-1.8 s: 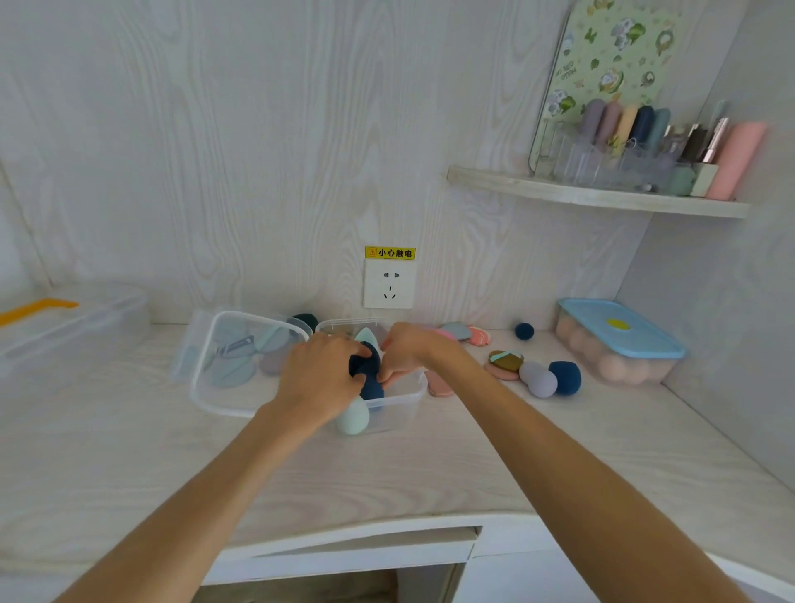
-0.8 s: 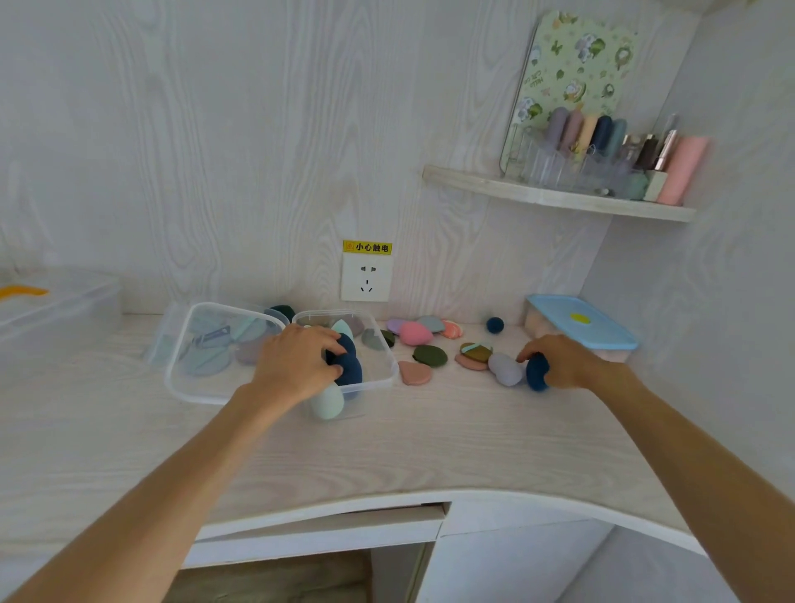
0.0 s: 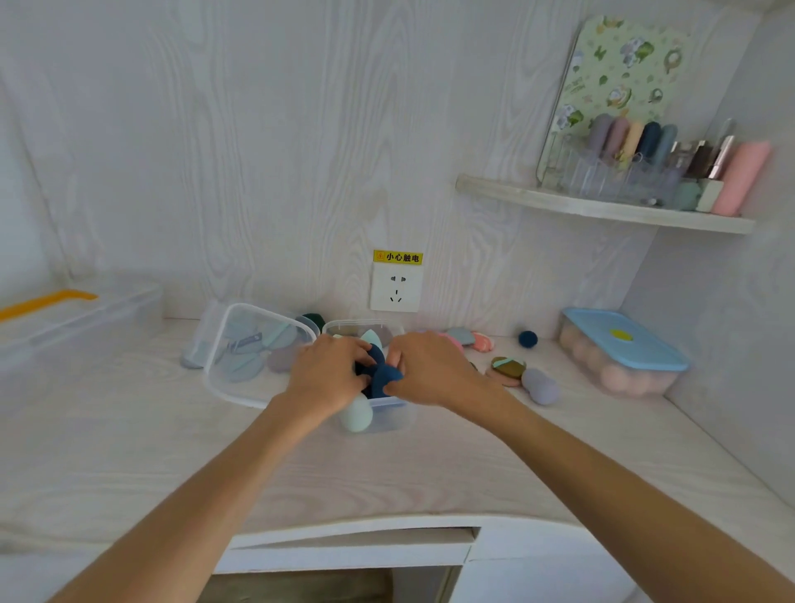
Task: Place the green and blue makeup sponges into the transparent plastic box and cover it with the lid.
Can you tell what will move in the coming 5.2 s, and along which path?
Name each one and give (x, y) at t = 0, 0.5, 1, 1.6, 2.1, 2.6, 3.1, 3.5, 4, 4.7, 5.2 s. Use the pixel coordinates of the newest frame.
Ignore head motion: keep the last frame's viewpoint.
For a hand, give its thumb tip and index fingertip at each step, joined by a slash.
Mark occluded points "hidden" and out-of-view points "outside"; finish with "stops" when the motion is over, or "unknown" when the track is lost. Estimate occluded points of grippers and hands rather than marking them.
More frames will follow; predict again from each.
large dark blue makeup sponge: (388, 379) (380, 414) stops
lavender makeup sponge: (540, 385) (540, 385) (540, 385) (544, 393) (395, 358) (398, 363) (401, 387) (354, 424) stops
pink makeup sponge: (443, 343) (443, 343) (443, 343) (443, 343) (443, 343) (443, 343) (443, 343) (443, 343) (437, 334) (392, 364) (393, 370)
right hand: (388, 380)/(395, 369) (371, 393)/(385, 390) (383, 387)/(383, 385) (538, 386)/(535, 371) (392, 373)/(395, 343) (392, 377)/(422, 352) (393, 389)/(391, 350) (421, 325)/(405, 318) (429, 336)/(447, 331) (403, 371)/(400, 357) (401, 376)/(390, 362)

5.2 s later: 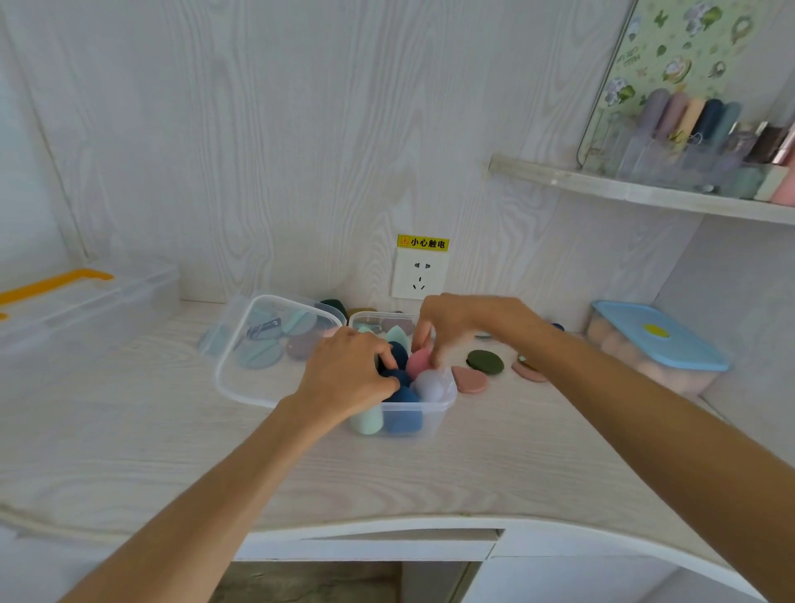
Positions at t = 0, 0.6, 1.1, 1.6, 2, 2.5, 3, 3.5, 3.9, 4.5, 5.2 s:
clear plastic box with hinged lid: (405, 385) (400, 385) (404, 394) (403, 396) (404, 392) (404, 392) (404, 392) (404, 392) (404, 392) (404, 392) (414, 407)
pink makeup sponge: (420, 362) (417, 419) stops
small dark blue makeup sponge: (558, 327) (558, 327) (558, 327) (558, 327) (554, 332) (553, 313) (469, 362) (446, 404) (445, 415) (453, 427) (453, 427)
left hand: (395, 375)/(399, 366) (385, 378)/(399, 366) (384, 376)/(401, 368) (436, 383)/(453, 384) (429, 384)/(454, 383) (431, 383)/(451, 378) (377, 369)/(386, 376) (376, 379)/(379, 385) (372, 377)/(381, 384) (313, 316)/(319, 333) (363, 272)/(353, 275)
right hand: (427, 369)/(415, 353) (431, 315)/(425, 335) (466, 389)/(477, 401) (457, 382)/(489, 404) (564, 336)/(551, 325) (553, 312)/(560, 301) (453, 331)/(465, 359) (433, 382)/(458, 384) (444, 409)/(452, 363) (447, 282)/(464, 290) (475, 242)/(449, 263)

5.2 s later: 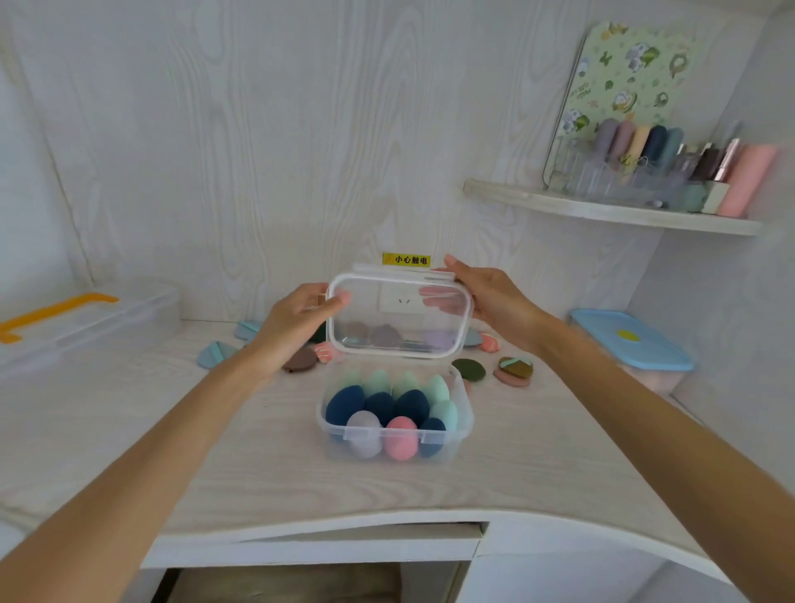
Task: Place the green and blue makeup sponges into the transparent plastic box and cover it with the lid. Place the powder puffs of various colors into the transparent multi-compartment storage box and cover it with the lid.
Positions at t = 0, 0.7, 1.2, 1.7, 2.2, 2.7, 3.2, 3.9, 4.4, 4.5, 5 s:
clear plastic box with hinged lid: (394, 410) (388, 404) (388, 399) (390, 403) (387, 392) (579, 292) (652, 326) (640, 324) (633, 321) stops
left hand: (346, 289)/(339, 292) (386, 444)/(387, 383) (373, 418)/(379, 383) (379, 420)/(374, 367) (344, 380)/(332, 381) (551, 272)/(506, 276) (656, 308)/(622, 313) (650, 299)/(632, 316) (451, 315)/(455, 314) (373, 321)/(383, 322) (57, 340)/(41, 303)
right hand: (446, 259)/(425, 278) (414, 425)/(398, 382) (415, 416)/(400, 382) (417, 399)/(407, 374) (442, 367)/(444, 394) (626, 304)/(623, 315) (685, 320)/(667, 332) (695, 310)/(657, 335) (503, 310)/(498, 334) (424, 305)/(420, 320) (142, 320)/(141, 326)

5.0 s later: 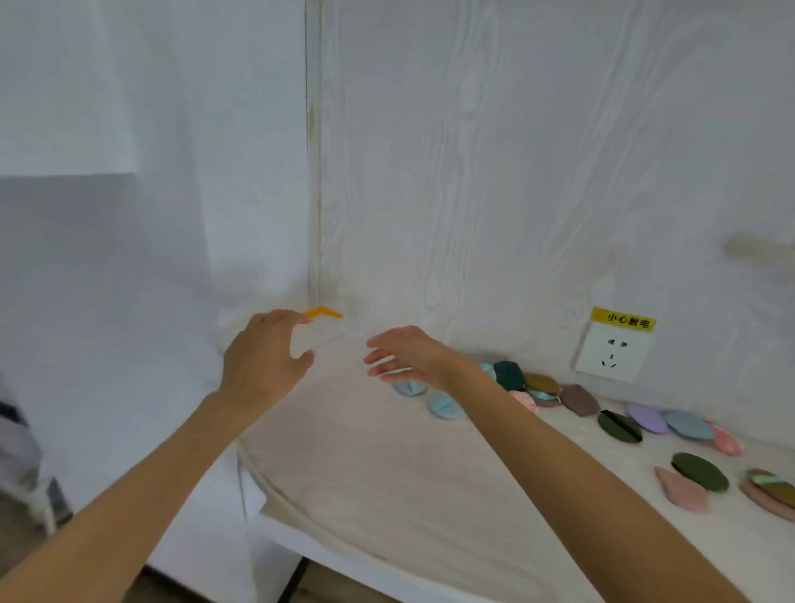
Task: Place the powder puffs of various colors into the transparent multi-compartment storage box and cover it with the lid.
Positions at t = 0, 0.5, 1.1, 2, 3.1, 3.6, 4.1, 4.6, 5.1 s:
clear compartment box with orange handle: (325, 344) (333, 351) (460, 387) (387, 365) (405, 374) (397, 394) (410, 396) (411, 392) (415, 407)
light blue powder puff: (501, 380) (501, 380) (501, 380) (501, 380) (501, 380) (501, 380) (501, 380) (516, 376) (356, 397)
left hand: (315, 350)/(307, 316) (333, 367)/(318, 320) (455, 408)/(445, 347) (380, 398)/(317, 348) (380, 422)/(306, 351) (352, 388)/(338, 388) (337, 393)/(316, 344) (320, 375)/(318, 355) (335, 381)/(347, 371)
right hand: (372, 343)/(368, 348) (361, 329)/(366, 352) (489, 369)/(492, 397) (440, 344)/(433, 365) (388, 354)/(381, 390) (425, 356)/(416, 331) (503, 330)/(497, 327) (518, 360)/(517, 352) (354, 388)/(353, 366)

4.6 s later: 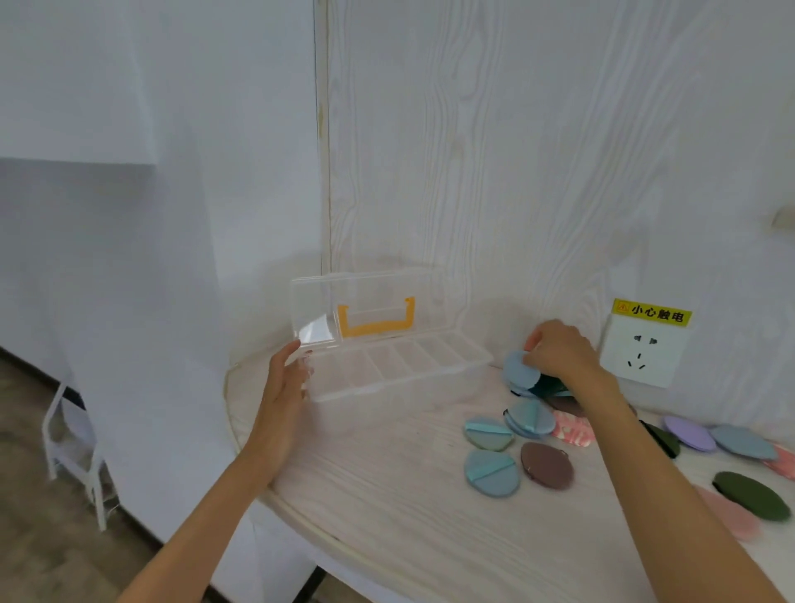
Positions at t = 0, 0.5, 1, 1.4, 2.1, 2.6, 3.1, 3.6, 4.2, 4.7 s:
light blue powder puff: (520, 369) (331, 370) (314, 371) (320, 381) (318, 377) (316, 374) hidden hidden hidden hidden
blue powder puff with teal ribbon: (532, 416) (532, 416) (532, 416) (532, 416) (435, 324) (337, 371) (322, 382) (321, 388) (320, 379) (320, 377)
blue powder puff with navy ribbon: (514, 424) (514, 424) (514, 424) (514, 424) (514, 424) (514, 424) (514, 424) (514, 424) (450, 344) (335, 379)
left hand: (305, 355)/(307, 336) (316, 359)/(332, 351) (318, 366)/(330, 370) (311, 377)/(323, 377) (329, 384)/(333, 369) (325, 374)/(323, 354) (326, 368)/(331, 358) (327, 377)/(335, 379) (324, 378)/(334, 373) (321, 372)/(326, 370)
right hand: (529, 356)/(529, 349) (335, 368)/(336, 345) (319, 384)/(334, 364) (498, 352)/(485, 355) (444, 323)/(444, 308) (337, 362)/(348, 361) (346, 354)/(336, 388) (501, 373)/(486, 378) (455, 341)/(449, 326) (326, 363)/(339, 368)

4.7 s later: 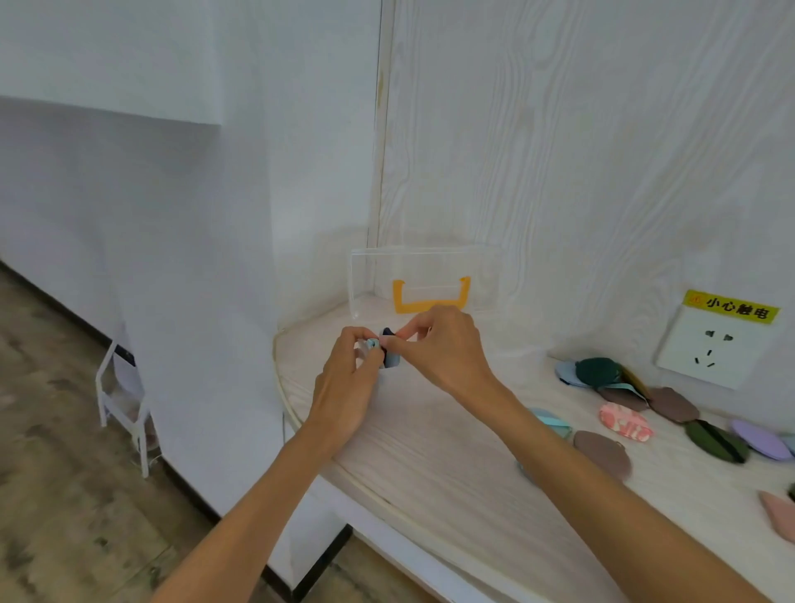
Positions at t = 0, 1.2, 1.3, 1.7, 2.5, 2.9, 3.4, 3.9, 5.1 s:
blue powder puff with navy ribbon: (389, 348) (381, 352) (381, 351) (378, 351) (378, 348) (376, 348) (379, 347) (384, 357) (392, 366)
grey-blue teardrop puff with teal ribbon: (550, 423) (550, 423) (550, 428) (419, 305) (391, 344) (390, 348) (394, 352) (394, 357) (399, 371)
left hand: (373, 341)/(377, 340) (391, 355)/(396, 343) (390, 356)/(395, 342) (391, 349)/(393, 340) (384, 345)/(383, 335) (386, 344)/(381, 337) (387, 344)/(382, 335) (372, 345)/(382, 341) (405, 346)/(397, 337)
right hand: (380, 332)/(391, 338) (544, 431)/(538, 410) (545, 432)/(543, 411) (428, 296)/(418, 277) (385, 338)/(389, 320) (388, 339)/(388, 323) (391, 334)/(386, 335) (395, 343)/(395, 340) (544, 459)/(525, 430)

